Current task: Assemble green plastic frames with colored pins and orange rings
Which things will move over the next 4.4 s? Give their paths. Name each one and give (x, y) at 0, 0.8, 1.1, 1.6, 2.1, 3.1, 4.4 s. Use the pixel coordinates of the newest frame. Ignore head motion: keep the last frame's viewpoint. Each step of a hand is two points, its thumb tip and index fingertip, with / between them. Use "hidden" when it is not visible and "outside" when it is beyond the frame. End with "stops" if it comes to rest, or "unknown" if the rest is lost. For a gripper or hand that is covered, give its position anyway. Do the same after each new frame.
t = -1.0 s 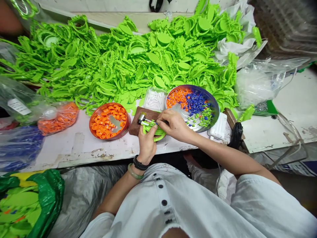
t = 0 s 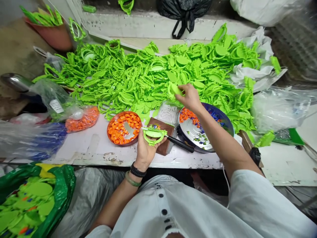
green plastic frame: (154, 135) (158, 144) (157, 146) (154, 145) (154, 145) (133, 161) (151, 158)
green plastic cover: (174, 91) (161, 137) (159, 141) (155, 143) (155, 143) (134, 161) (153, 159)
small black-handled hammer: (173, 139) (173, 139) (173, 139) (174, 135) (170, 144) stops
left hand: (143, 126)/(151, 124) (147, 132)/(158, 129) (159, 142)/(155, 136) (154, 142)/(148, 139) (155, 140)/(146, 141) (133, 158)/(133, 153) (154, 155)/(153, 151)
right hand: (174, 100)/(175, 93) (164, 144)/(160, 136) (163, 146)/(160, 135) (170, 136)/(169, 136) (173, 146)/(165, 134) (127, 130)/(127, 128) (153, 155)/(143, 147)

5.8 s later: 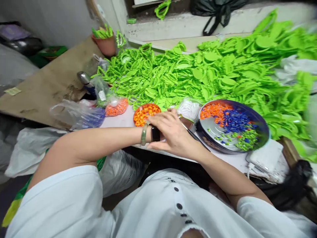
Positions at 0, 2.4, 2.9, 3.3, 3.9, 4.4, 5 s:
green plastic frame: hidden hidden hidden (146, 79) (160, 111) (171, 116) (174, 122)
small green oval piece: hidden hidden hidden hidden (177, 93) (178, 108) (180, 123)
right hand: (149, 149)/(146, 121) (166, 149)/(162, 121) (183, 128)/(178, 123) (175, 102)/(174, 104) (178, 90)/(180, 93) (177, 113)/(178, 105) (181, 121)/(179, 115)

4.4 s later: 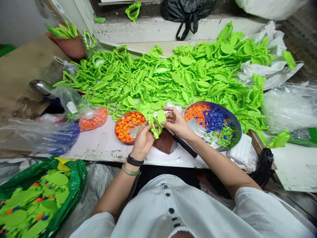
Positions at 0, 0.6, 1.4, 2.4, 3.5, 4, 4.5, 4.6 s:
green plastic frame: (156, 127) (160, 133) (164, 133) (157, 130) (155, 141) (170, 144) (177, 145) (178, 145)
small green oval piece: (161, 117) (165, 135) (167, 130) (161, 131) hidden hidden hidden hidden
white plastic strip: hidden hidden hidden hidden hidden (166, 132) (177, 139) (179, 139)
left hand: (153, 123)/(151, 121) (161, 131)/(156, 126) (164, 133)/(161, 123) (157, 133)/(154, 126) (147, 130)/(156, 133) (166, 135)/(169, 131) (170, 135)/(175, 134) (174, 137)/(177, 134)
right hand: (161, 123)/(161, 114) (166, 133)/(163, 125) (165, 138)/(167, 135) (161, 135)/(161, 138) (172, 111)/(169, 112) (167, 134)/(165, 134) (206, 130)/(202, 129) (211, 132)/(209, 133)

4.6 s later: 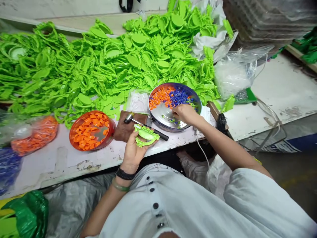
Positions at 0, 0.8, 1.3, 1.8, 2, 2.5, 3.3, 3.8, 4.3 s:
green plastic frame: (146, 136) (150, 134) (147, 134) (136, 128) (135, 126) (134, 126) (130, 128) (137, 127) (134, 128)
white plastic strip: (145, 130) (146, 127) (143, 128) (135, 123) (134, 121) (132, 120) (128, 123) (135, 121) (132, 123)
left hand: (139, 130)/(142, 126) (146, 130)/(145, 125) (148, 126)/(144, 126) (134, 120)/(133, 120) (133, 118)/(132, 118) (133, 119)/(131, 118) (136, 121)/(128, 118) (140, 123)/(134, 119) (138, 125)/(131, 119)
right hand: (177, 114)/(176, 115) (149, 124)/(148, 124) (147, 124)/(146, 126) (158, 106)/(157, 105) (155, 107)/(154, 106) (136, 119)/(138, 118) (172, 110)/(170, 111) (148, 116)/(145, 115) (138, 119)/(134, 120)

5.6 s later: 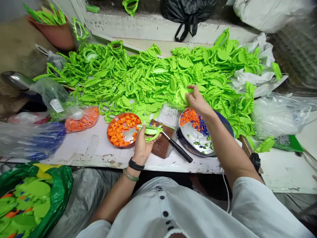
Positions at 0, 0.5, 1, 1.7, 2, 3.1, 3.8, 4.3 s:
small black-handled hammer: (172, 141) (172, 141) (172, 141) (172, 138) (169, 135) (167, 139) stops
green plastic frame: (150, 132) (156, 136) (157, 137) (154, 147) (154, 147) (100, 158) (150, 148) (149, 146)
green plastic cover: (182, 96) (160, 131) (160, 132) (155, 145) (155, 145) (102, 159) (152, 149) (151, 148)
left hand: (146, 124)/(148, 125) (143, 124)/(155, 122) (149, 126)/(157, 124) (155, 142)/(150, 140) (155, 142)/(147, 141) (96, 155)/(99, 150) (155, 148)/(153, 143) (155, 145)/(154, 141)
right hand: (186, 95)/(186, 91) (157, 137)/(156, 127) (157, 138)/(155, 128) (166, 137)/(163, 131) (163, 139)/(158, 130) (128, 135)/(127, 132) (154, 145)/(149, 135) (149, 148)/(150, 139)

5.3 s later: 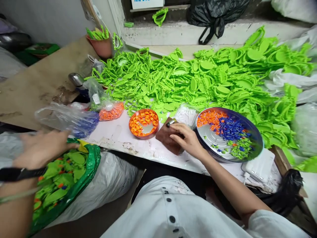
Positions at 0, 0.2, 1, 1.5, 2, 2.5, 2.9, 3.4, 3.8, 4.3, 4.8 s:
green plastic frame: hidden hidden (154, 84) (158, 98) (147, 103) (170, 126) (177, 127) (177, 126) (178, 126) (174, 125) (177, 126)
small green oval piece: hidden hidden hidden hidden (173, 100) (175, 122) (188, 119) (182, 123) (181, 125) (178, 124) hidden
right hand: (170, 136)/(166, 128) (160, 145)/(154, 141) (169, 139)/(164, 138) (184, 109)/(181, 109) (171, 106)/(172, 104) (179, 123)/(177, 121) (187, 121)/(185, 121) (178, 129)/(179, 127) (177, 127)/(179, 128) (178, 128)/(176, 132) (178, 130)/(178, 125)

